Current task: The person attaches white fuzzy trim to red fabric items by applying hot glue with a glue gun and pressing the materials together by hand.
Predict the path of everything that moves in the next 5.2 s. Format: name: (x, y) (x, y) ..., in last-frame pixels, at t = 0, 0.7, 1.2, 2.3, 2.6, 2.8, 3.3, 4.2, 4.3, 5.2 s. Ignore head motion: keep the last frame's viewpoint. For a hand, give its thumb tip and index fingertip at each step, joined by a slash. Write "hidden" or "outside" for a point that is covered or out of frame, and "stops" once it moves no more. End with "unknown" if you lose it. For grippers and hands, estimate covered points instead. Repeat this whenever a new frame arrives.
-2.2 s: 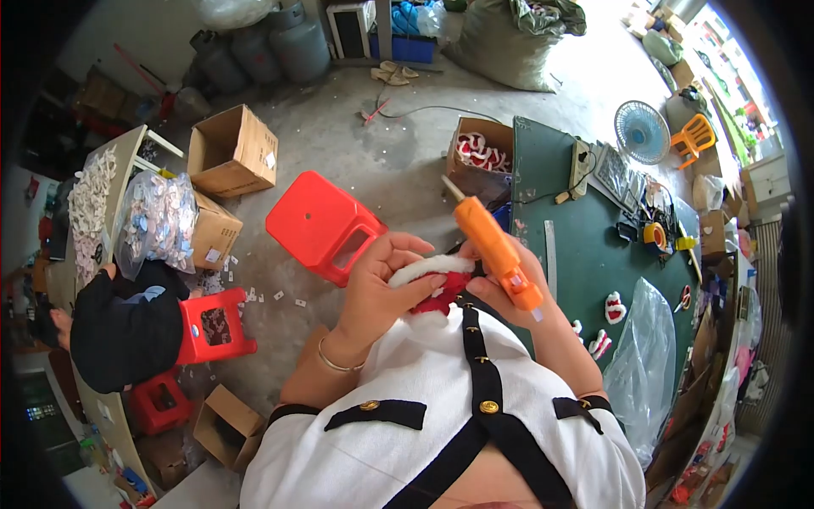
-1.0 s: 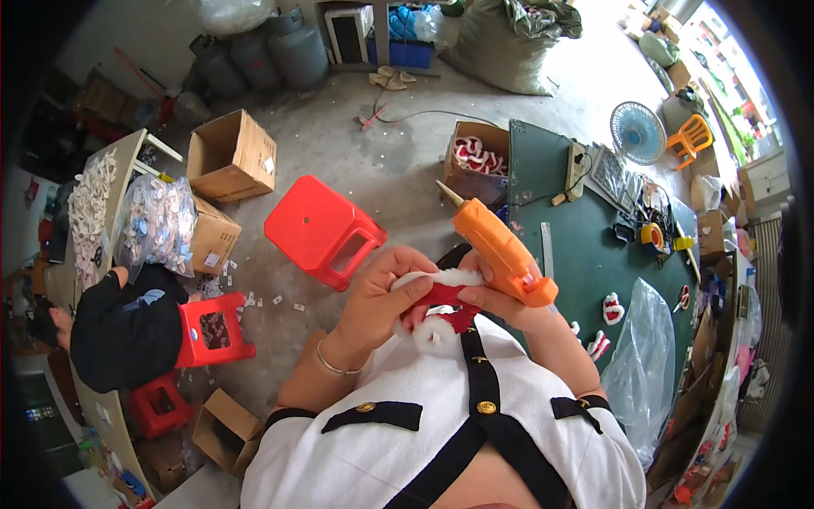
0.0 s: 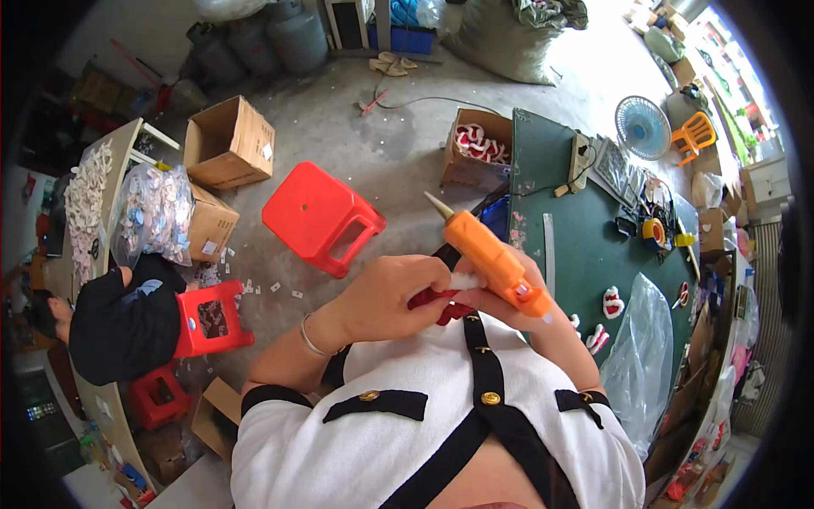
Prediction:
orange hot glue gun: (491, 258) (499, 259) (500, 258) (503, 308) (504, 311) (505, 313) (510, 313) (508, 304) (507, 305) (520, 304)
red scrunchie with white fuzzy trim: (445, 296) (440, 302) (440, 311) (419, 304) (413, 302) (412, 303) (413, 304) hidden hidden (418, 314)
left hand: (437, 295)/(444, 292) (448, 309)/(455, 286) (443, 317)/(449, 302) unknown
right hand: (458, 303)/(468, 275) (459, 304)/(481, 282) (456, 315)/(480, 288) (500, 346)/(498, 322) (499, 351)/(500, 323) (498, 353)/(499, 320) (503, 353)/(504, 318) (516, 340)/(511, 326) (515, 340)/(510, 326) (520, 350)/(523, 316)

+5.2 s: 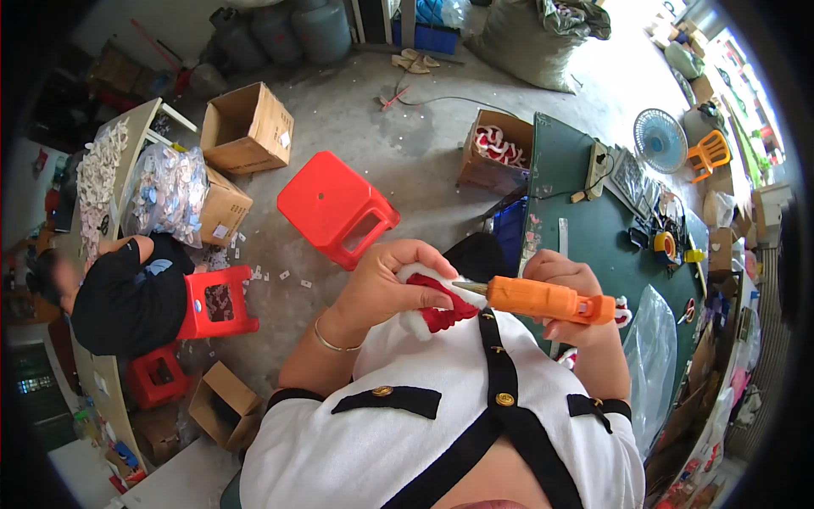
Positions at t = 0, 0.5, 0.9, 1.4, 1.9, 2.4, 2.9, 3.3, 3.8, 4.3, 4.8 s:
orange hot glue gun: (542, 299) (525, 302) (530, 317) (563, 257) (530, 251) (529, 230) (515, 240) (514, 241) (515, 240) (523, 236) (516, 248)
red scrunchie with white fuzzy trim: (439, 303) (437, 295) (436, 308) (448, 305) (459, 292) (463, 290) (465, 298) stops
left hand: (446, 307)/(445, 275) (449, 302)/(446, 268) (448, 310)/(447, 279) (452, 297)/(452, 270) (456, 271)/(454, 253) (455, 258)/(456, 245) (465, 269)/(466, 270) (456, 262)/(461, 270) (457, 256)/(459, 271) (452, 259)/(459, 272) (464, 272)/(464, 279)
right hand: (539, 344)/(543, 311) (519, 345)/(526, 307) (524, 347)/(538, 313) (568, 303)/(533, 274) (475, 288)/(500, 269) (485, 262)/(502, 260) (477, 270)/(493, 267) (479, 268)/(491, 270) (480, 267)/(492, 267) (487, 263)/(500, 265) (479, 268)/(492, 270)

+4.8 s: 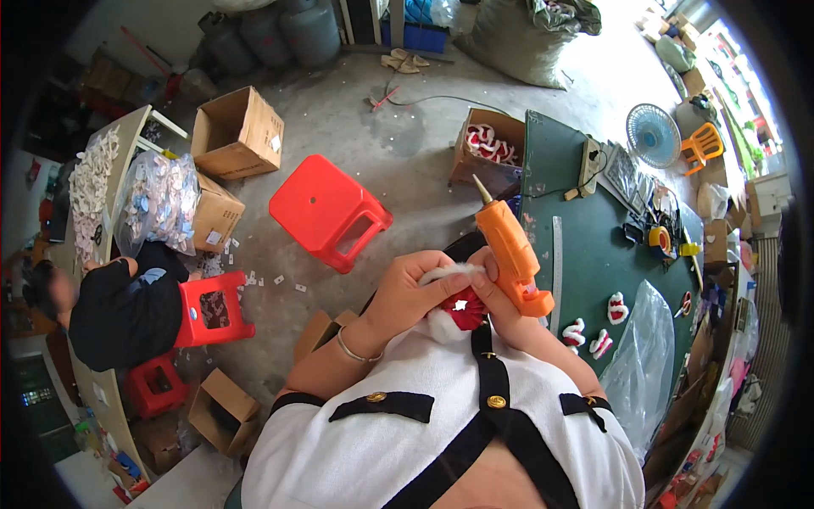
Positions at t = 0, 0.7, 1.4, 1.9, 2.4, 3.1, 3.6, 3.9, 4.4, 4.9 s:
orange hot glue gun: (510, 252) (487, 240) (579, 197) (624, 348) (594, 324) (547, 221) (535, 214) (522, 218) (501, 231) (500, 237)
red scrunchie with white fuzzy trim: (458, 302) (433, 294) (547, 371) (547, 371) (547, 371) hidden hidden hidden hidden hidden
red scrunchie with white fuzzy trim: (574, 333) (574, 333) (574, 333) (574, 333) (579, 322) (483, 244) (445, 236) (455, 254) (448, 243) (450, 262)
left hand: (458, 278)/(458, 285) (431, 261)/(441, 258) (403, 247)/(407, 236) (427, 236)/(422, 257) (453, 242)/(449, 262) (466, 243)/(477, 230) (406, 230)/(410, 206) (427, 255)/(449, 233) (446, 256)/(433, 235) (451, 266)/(448, 227)
right hand: (473, 273)/(486, 274) (465, 272)/(478, 266) (558, 198)/(555, 197) (612, 335)/(611, 339) (582, 329)/(589, 331) (506, 251)/(526, 239) (486, 246)/(502, 229) (475, 248)/(491, 227) (466, 260)/(476, 233) (464, 262)/(475, 233)

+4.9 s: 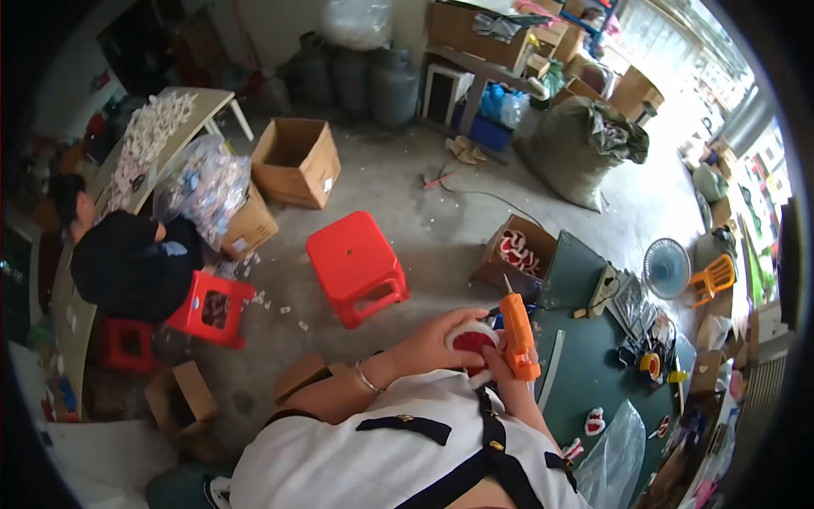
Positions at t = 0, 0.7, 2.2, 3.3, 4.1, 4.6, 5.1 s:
orange hot glue gun: (518, 335) (535, 331) (512, 330) (538, 336) (518, 324) (511, 338) (519, 331)
red scrunchie with white fuzzy trim: (473, 345) (476, 353) (466, 336) (475, 368) (468, 370) (465, 373) (465, 376)
left hand: (475, 347)/(483, 316) (470, 350)/(482, 317) (456, 321)/(461, 313) (474, 347)/(473, 345) (483, 365)/(481, 364) (475, 344)/(469, 357) (475, 373)/(474, 367)
right hand: (484, 348)/(499, 326) (500, 342)/(509, 341) (487, 342)/(495, 333) (506, 350)/(518, 345) (489, 348)/(497, 349) (484, 353)/(494, 345) (489, 353)/(502, 353)

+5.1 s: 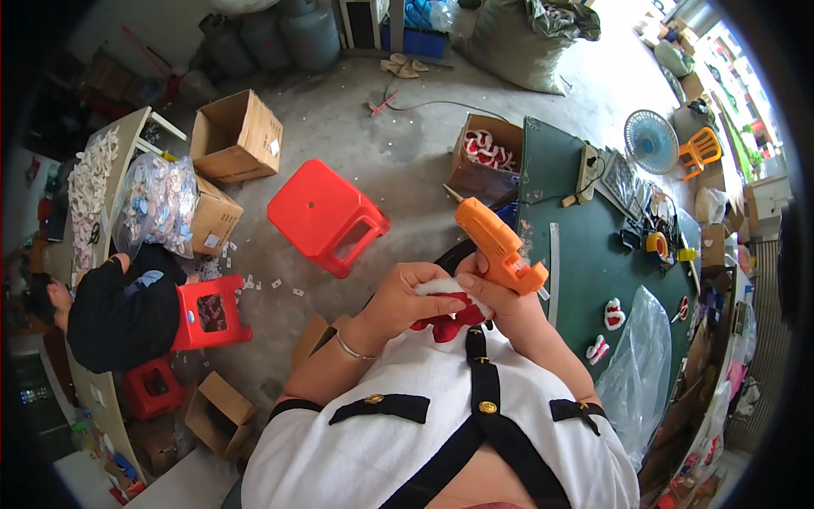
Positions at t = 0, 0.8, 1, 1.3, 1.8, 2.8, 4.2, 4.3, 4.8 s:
orange hot glue gun: (495, 243) (503, 234) (502, 238) (522, 230) (494, 227) (489, 253) (493, 246) (499, 239) (492, 236)
red scrunchie with white fuzzy trim: (449, 309) (450, 253) (451, 270) (448, 285) (449, 302) (453, 307) (462, 312) (454, 305) (455, 306)
left hand: (456, 304)/(454, 297) (444, 282)/(446, 256) (442, 264)/(437, 239) (433, 271)/(438, 259) (442, 285)/(442, 271) (430, 286)/(442, 278) (448, 299)/(441, 290) (452, 291)/(441, 278) (459, 296)/(454, 272)
right hand: (464, 279)/(481, 273) (465, 263)/(477, 253) (471, 269)/(485, 259) (491, 262)/(496, 246) (464, 264)/(472, 249) (463, 298)/(471, 269) (463, 294)/(471, 270) (465, 289)/(475, 265) (464, 274)/(477, 262)

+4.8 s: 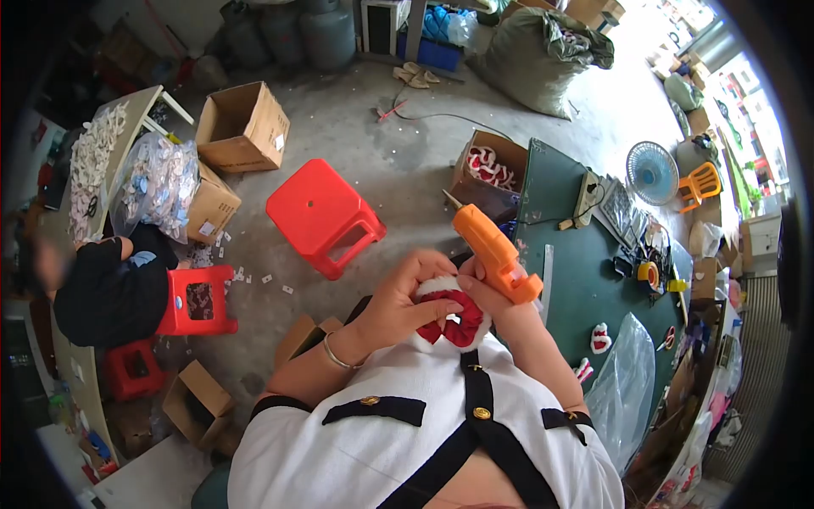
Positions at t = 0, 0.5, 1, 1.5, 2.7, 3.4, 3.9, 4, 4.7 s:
orange hot glue gun: (492, 251) (517, 289) (503, 309) (501, 313) (505, 315) (509, 317) stops
red scrunchie with white fuzzy trim: (450, 316) (426, 299) (422, 303) (420, 307) hidden hidden (422, 314) stops
left hand: (455, 306)/(452, 282) (432, 303)/(428, 279) (427, 303)/(419, 282) (423, 311)/(415, 287) unknown
right hand: (461, 285)/(475, 275) (505, 311)/(491, 302) (511, 332)/(490, 327) (501, 338)/(496, 334) (507, 341)/(499, 330) (505, 347)/(507, 328) (500, 349)/(505, 327) (500, 349)/(505, 328) (510, 351)/(510, 333)

